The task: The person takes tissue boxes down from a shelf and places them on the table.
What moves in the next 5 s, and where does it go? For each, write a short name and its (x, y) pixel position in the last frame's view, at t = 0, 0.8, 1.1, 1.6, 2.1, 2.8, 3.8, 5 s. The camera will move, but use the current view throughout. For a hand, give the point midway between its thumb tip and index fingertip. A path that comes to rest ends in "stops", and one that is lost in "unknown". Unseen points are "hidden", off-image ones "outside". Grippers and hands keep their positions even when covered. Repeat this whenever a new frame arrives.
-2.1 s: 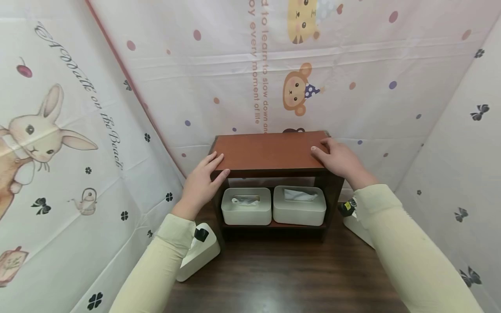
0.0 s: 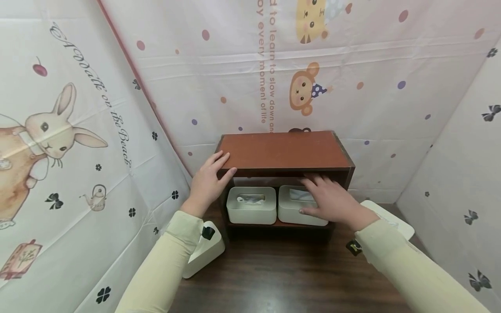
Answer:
white tissue box: (303, 205) (303, 205) (303, 205) (303, 205) (303, 205) (303, 206) (305, 211) (304, 217)
right hand: (303, 196) (297, 193) (298, 193) (297, 196) (297, 199) (298, 199) (300, 208) (300, 214)

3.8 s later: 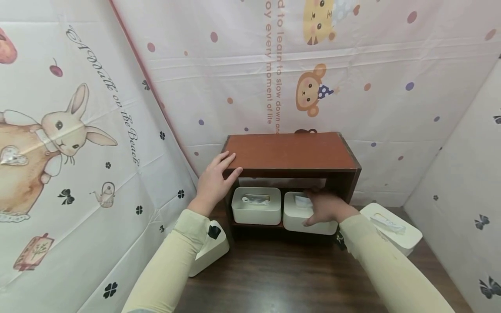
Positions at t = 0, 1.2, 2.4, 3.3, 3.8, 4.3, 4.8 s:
white tissue box: (310, 212) (310, 218) (318, 230) (344, 244) (353, 248) (364, 252) (371, 260)
right hand: (305, 209) (306, 215) (312, 228) (339, 241) (350, 243) (361, 248) (369, 254)

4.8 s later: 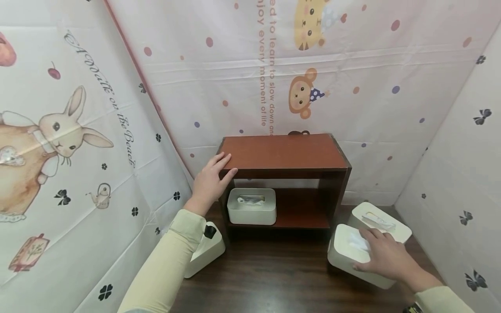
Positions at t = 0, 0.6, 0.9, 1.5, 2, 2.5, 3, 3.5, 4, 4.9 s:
left hand: (235, 162) (221, 169) (211, 200) (201, 271) (217, 280) (222, 269) (223, 260) (221, 253) (228, 244) (242, 223)
right hand: (360, 250) (364, 251) (364, 251) (364, 252) (361, 252) (360, 252) (358, 224) (353, 178) (334, 158) (317, 150)

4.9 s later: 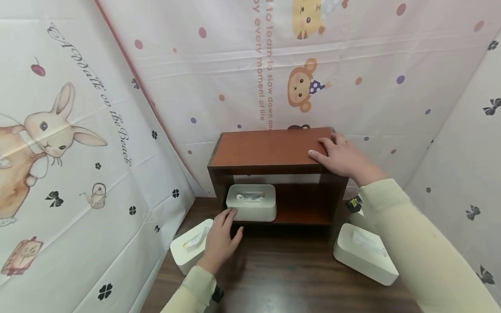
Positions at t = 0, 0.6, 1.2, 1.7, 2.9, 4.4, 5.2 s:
white tissue box: (251, 203) (251, 203) (251, 203) (251, 202) (254, 211) (249, 224) (235, 248)
left hand: (241, 220) (252, 202) (265, 200) (266, 201) (265, 209) (262, 223) (246, 249)

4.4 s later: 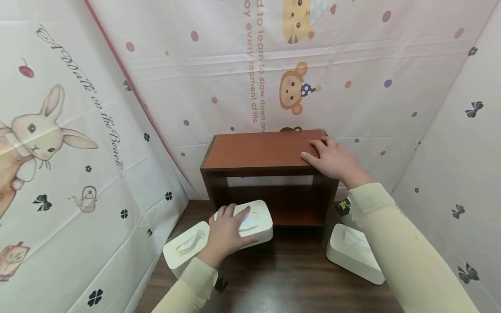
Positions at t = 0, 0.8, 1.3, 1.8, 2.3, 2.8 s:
white tissue box: (243, 226) (229, 251) (219, 263) (215, 269) stops
left hand: (255, 224) (239, 251) (229, 264) (226, 271) stops

